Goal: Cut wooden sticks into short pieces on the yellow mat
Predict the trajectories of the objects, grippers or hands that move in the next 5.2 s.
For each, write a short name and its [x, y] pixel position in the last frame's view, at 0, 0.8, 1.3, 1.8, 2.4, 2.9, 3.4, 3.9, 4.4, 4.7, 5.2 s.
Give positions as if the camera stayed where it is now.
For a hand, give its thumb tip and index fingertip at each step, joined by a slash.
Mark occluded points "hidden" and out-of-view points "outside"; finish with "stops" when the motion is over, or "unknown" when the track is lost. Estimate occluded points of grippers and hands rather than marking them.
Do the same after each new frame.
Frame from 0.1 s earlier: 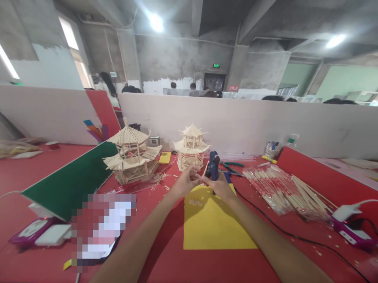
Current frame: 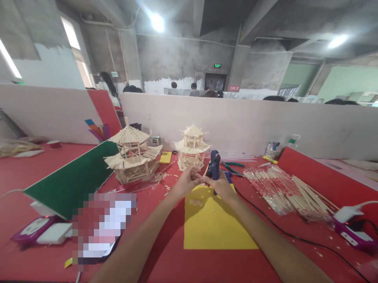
dark blue cutting pliers: [215, 167] [215, 166] [221, 166] [222, 166] [224, 165] [222, 165] [221, 165] [221, 166] [222, 166] [222, 165] [217, 162]
thin wooden stick: [206, 170] [206, 170] [208, 166] [209, 166] [212, 165] [211, 165] [210, 166] [209, 166] [210, 165] [210, 165] [195, 160]
left hand: [205, 180]/[199, 172] [204, 180]/[201, 176] [201, 177]/[205, 175] [201, 176]/[204, 176] [200, 173]/[202, 172] [206, 175]/[205, 181] [204, 177]/[203, 182] [204, 176]/[202, 182] [205, 177]/[203, 182] [205, 176]/[203, 181] [193, 166]/[193, 171]
right hand: [203, 176]/[206, 178] [202, 176]/[205, 175] [205, 172]/[208, 173] [204, 172]/[209, 172] [206, 171]/[210, 171] [205, 172]/[209, 172] [204, 173]/[207, 174] [203, 173]/[206, 174] [203, 172]/[207, 174] [204, 172]/[207, 173] [218, 162]/[211, 169]

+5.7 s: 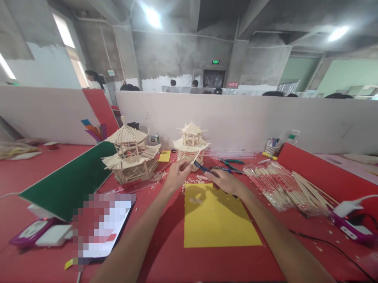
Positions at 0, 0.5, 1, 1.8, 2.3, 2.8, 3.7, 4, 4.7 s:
dark blue cutting pliers: [208, 171] [204, 173] [205, 173] [203, 175] [202, 174] [205, 171] [199, 179] [198, 177] [212, 182]
left hand: [193, 165]/[193, 170] [192, 170]/[191, 175] [193, 171]/[190, 176] [191, 172]/[191, 176] [190, 172]/[191, 174] [187, 196]/[184, 198] [190, 177]/[198, 174] [190, 178]/[197, 173] [188, 189]/[190, 189]
right hand: [206, 174]/[211, 182] [204, 175]/[213, 186] [204, 176]/[211, 186] [205, 174]/[207, 186] [204, 175]/[208, 186] [207, 172]/[210, 182] [200, 181]/[202, 186] [199, 179]/[204, 187] [209, 183]/[219, 185]

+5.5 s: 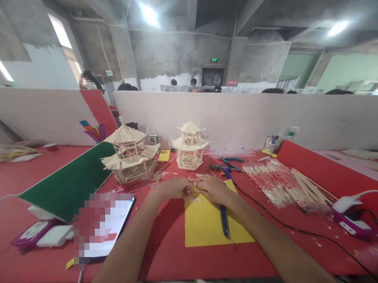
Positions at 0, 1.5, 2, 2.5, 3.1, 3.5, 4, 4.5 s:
left hand: [185, 198]/[192, 198] [194, 209]/[200, 190] [185, 192]/[202, 193] [179, 183]/[186, 184] [168, 171]/[167, 174] [165, 185]/[166, 183] [171, 175]/[176, 174] [185, 169]/[186, 170]
right hand: [199, 189]/[198, 190] [206, 183]/[207, 181] [206, 184]/[207, 182] [206, 183]/[207, 182] [206, 184]/[207, 183] [206, 184]/[207, 183] [206, 183]/[206, 183] [205, 181]/[205, 180]

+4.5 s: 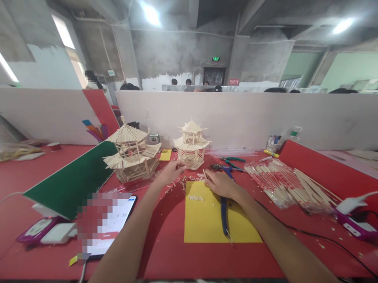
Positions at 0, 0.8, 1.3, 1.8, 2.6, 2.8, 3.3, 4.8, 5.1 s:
left hand: [186, 168]/[187, 169] [197, 169]/[195, 169] [202, 170]/[198, 168] [202, 173]/[202, 171] [201, 169]/[199, 168] [201, 169]/[200, 168] [202, 170]/[200, 170] [203, 172]/[199, 175] [201, 169]/[199, 177]
right hand: [207, 181]/[207, 180] [201, 178]/[200, 180] [201, 174]/[202, 182] [201, 176]/[198, 173] [200, 178]/[199, 171] [200, 177]/[198, 172] [202, 173]/[202, 175] [203, 176]/[203, 177] [203, 176]/[203, 177]

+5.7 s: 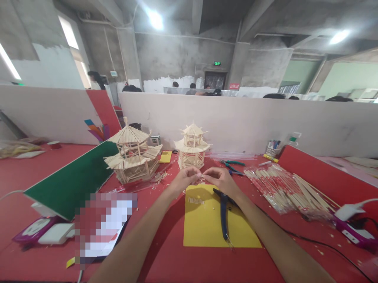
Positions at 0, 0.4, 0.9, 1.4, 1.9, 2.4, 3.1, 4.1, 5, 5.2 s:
thin wooden stick: [201, 175] [202, 175] [202, 175] [201, 177] [203, 178] [206, 170] [212, 171] stops
right hand: [204, 177]/[203, 178] [205, 176]/[204, 177] [204, 177]/[204, 177] [203, 178]/[204, 179] [203, 180]/[203, 181] [205, 175]/[205, 167] [206, 173]/[206, 172] stops

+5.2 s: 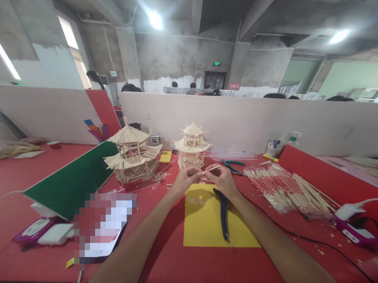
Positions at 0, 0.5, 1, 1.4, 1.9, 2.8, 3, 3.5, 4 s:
dark blue cutting pliers: [224, 211] [224, 211] [224, 211] [224, 211] [224, 211] [224, 211] [224, 208] [229, 192] [213, 167]
thin wooden stick: [211, 169] [209, 173] [208, 174] [207, 175] [207, 175] [197, 166] [198, 166] [196, 163] [195, 163]
left hand: [204, 174]/[203, 175] [206, 178]/[204, 181] [205, 179]/[203, 182] [204, 182]/[202, 184] [205, 180]/[202, 184] [200, 176]/[197, 176] [201, 176]/[197, 177] [199, 175]/[196, 176] [198, 172]/[195, 174]
right hand: [205, 173]/[206, 172] [202, 177]/[203, 176] [203, 177]/[204, 176] [203, 179]/[203, 178] [203, 179]/[203, 177] [210, 195]/[224, 193] [211, 202]/[227, 199] [222, 192]/[225, 191] [215, 165]/[210, 170]

